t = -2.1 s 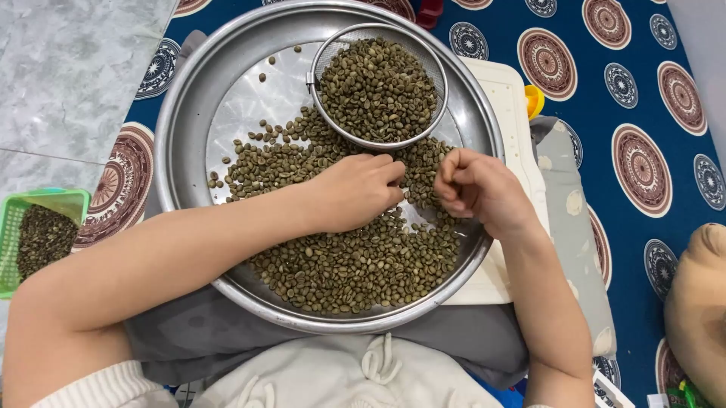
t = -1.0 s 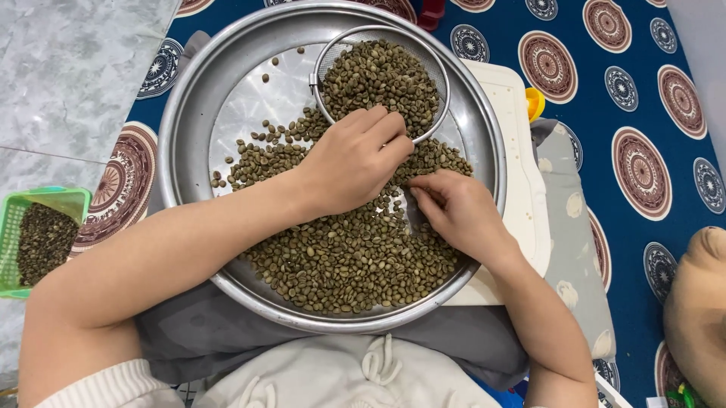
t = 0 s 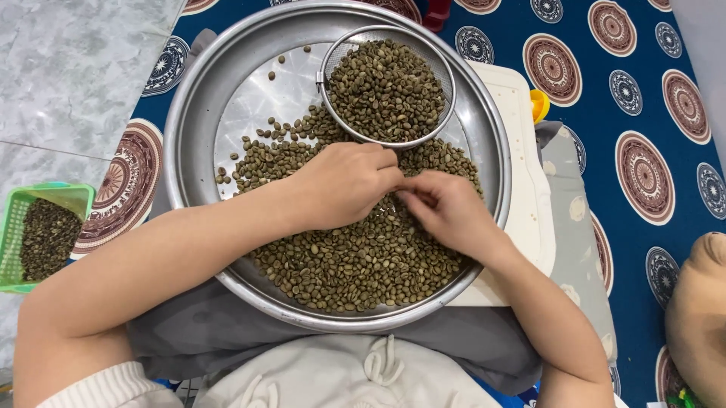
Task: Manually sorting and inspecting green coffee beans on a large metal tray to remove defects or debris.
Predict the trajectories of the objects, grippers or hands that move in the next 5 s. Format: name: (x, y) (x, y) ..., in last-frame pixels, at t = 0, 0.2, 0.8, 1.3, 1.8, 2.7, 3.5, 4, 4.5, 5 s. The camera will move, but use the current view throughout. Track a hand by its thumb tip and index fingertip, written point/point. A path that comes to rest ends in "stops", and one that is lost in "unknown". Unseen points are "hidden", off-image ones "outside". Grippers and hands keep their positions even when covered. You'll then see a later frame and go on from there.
left hand: (388, 178)/(391, 178) (383, 183)/(386, 184) (403, 207)/(401, 207) (400, 156)/(406, 159) (406, 188)/(411, 195) (391, 222)/(394, 214) (395, 220)/(399, 222) (404, 196)/(407, 196) (401, 191)/(405, 214) (409, 202)/(395, 229)
right hand: (410, 196)/(398, 191) (402, 197)/(400, 192) (438, 214)/(424, 210) (425, 214)/(421, 207) (417, 216)/(418, 212) (421, 226)/(413, 221) (457, 214)/(441, 225) (433, 243)/(428, 239) (470, 194)/(457, 192) (421, 223)/(415, 218)

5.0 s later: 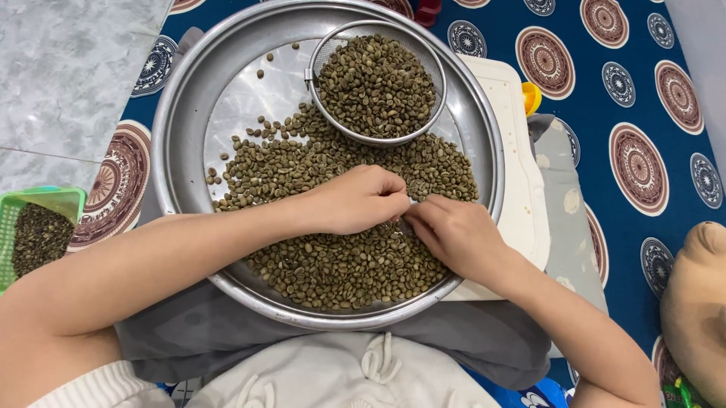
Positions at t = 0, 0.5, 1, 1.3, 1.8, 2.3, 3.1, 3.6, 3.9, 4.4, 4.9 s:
loose pile of green coffee beans: (349, 238) (349, 210) (359, 214) (366, 229) (361, 230) (358, 214) (352, 222) (357, 211) (352, 201) stops
left hand: (402, 197)/(389, 226) (433, 268)/(449, 255) (356, 163)/(346, 147) (380, 199)/(381, 191) (370, 195)/(376, 189) (349, 183)/(353, 178) (376, 164)/(379, 168) (334, 195)/(343, 199) (348, 275)/(349, 224) (330, 146)/(317, 119) (326, 207)/(330, 205)
right hand: (416, 218)/(410, 214) (474, 187)/(458, 187) (467, 248)/(477, 240) (434, 184)/(445, 176) (451, 210)/(448, 207) (442, 194)/(437, 188) (394, 204)/(382, 194) (399, 234)/(388, 222) (367, 279)/(367, 241) (404, 170)/(406, 154) (412, 228)/(400, 221)

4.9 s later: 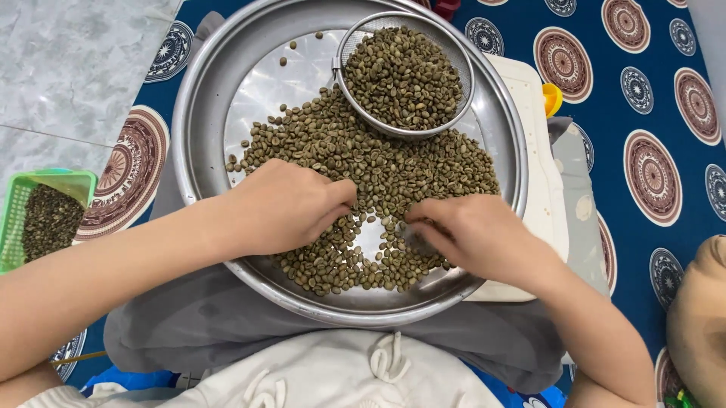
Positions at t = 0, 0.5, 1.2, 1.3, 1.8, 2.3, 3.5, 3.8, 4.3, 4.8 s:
loose pile of green coffee beans: (366, 195) (369, 192) (366, 188) (367, 188) (402, 191) (381, 176) (373, 185) (378, 202) stops
left hand: (341, 202)/(344, 201) (348, 203)/(351, 202) (359, 216)/(366, 218) (362, 221)/(371, 221) (381, 200)/(381, 224) (376, 202)/(383, 204) (374, 221)/(365, 215) (420, 159)/(408, 157) (420, 76)/(433, 61) (394, 12)/(413, 14)
right hand: (425, 227)/(413, 220) (394, 215)/(383, 211) (425, 228)/(412, 223) (428, 230)/(415, 225) (423, 245)/(407, 243) (412, 236)/(395, 232) (430, 182)/(421, 173) (446, 261)/(435, 251) stops

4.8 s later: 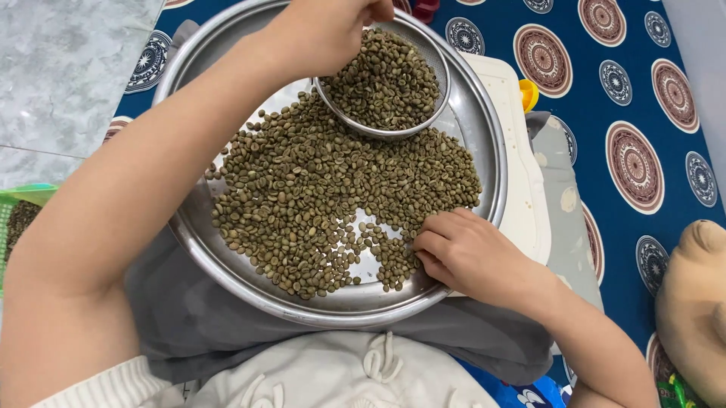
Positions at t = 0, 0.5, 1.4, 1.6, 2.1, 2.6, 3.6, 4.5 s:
loose pile of green coffee beans: (347, 198) (347, 198) (345, 193) (344, 197) (347, 198) (340, 202) (324, 207) (323, 208)
left hand: (366, 13)/(385, 15) (375, 87)/(384, 87) (313, 235)/(370, 230) (300, 251)/(357, 245) (301, 245)/(359, 241) (264, 285)/(319, 259) (271, 241)/(280, 202) (300, 296)/(325, 253)
right hand: (424, 258)/(420, 247) (452, 226)/(444, 209) (428, 181)/(423, 177) (436, 200)/(435, 196) (433, 224)/(419, 221) (430, 215)/(417, 200) (377, 210)/(363, 179) (403, 304)/(380, 251)

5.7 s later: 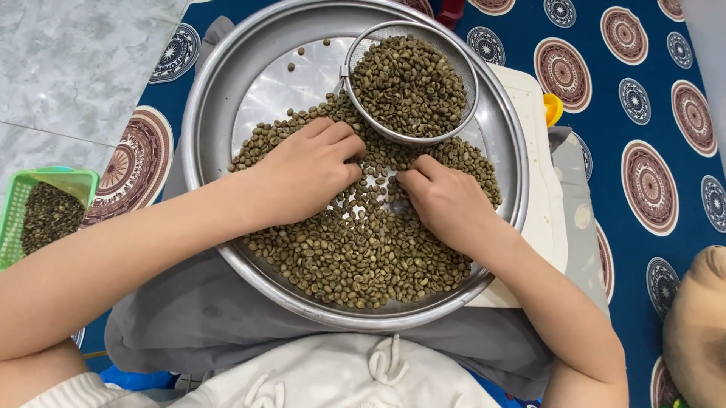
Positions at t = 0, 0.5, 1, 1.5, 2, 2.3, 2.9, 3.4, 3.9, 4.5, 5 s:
left hand: (342, 169)/(348, 170) (346, 166)/(342, 167) (349, 171)/(343, 171) (354, 180)/(351, 177) (378, 203)/(375, 205) (374, 201)/(372, 202) (365, 155)/(367, 177) (360, 146)/(366, 162) (365, 137)/(367, 145) (415, 110)/(418, 95) (410, 112)/(416, 112)
right hand: (411, 181)/(405, 179) (400, 182)/(397, 183) (386, 188)/(383, 188) (433, 169)/(428, 172) (409, 191)/(396, 187) (412, 184)/(400, 179) (405, 195)/(400, 192) (398, 197)/(396, 195) (409, 120)/(400, 117) (420, 217)/(408, 208) (364, 216)/(357, 203)

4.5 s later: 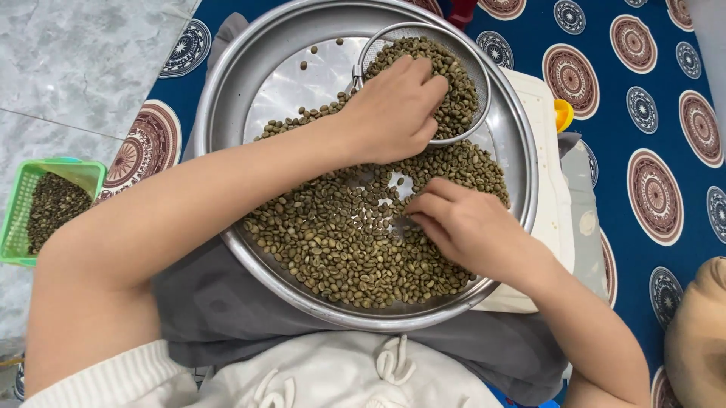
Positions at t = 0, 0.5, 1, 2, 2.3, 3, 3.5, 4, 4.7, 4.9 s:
left hand: (424, 112)/(428, 98) (420, 114)/(427, 114) (381, 130)/(395, 126) (312, 173)/(320, 167) (322, 199)/(322, 195) (329, 191)/(326, 190) (335, 176)/(336, 178) (340, 166)/(339, 171) (409, 97)/(412, 92) (394, 129)/(398, 127)
right hand: (426, 219)/(414, 209) (370, 216)/(363, 203) (361, 218)/(355, 205) (430, 210)/(421, 205) (428, 210)/(420, 206) (432, 213)/(424, 211) (430, 217)/(421, 215) (416, 223)/(414, 221) (393, 209)/(393, 200) (434, 154)/(433, 150)

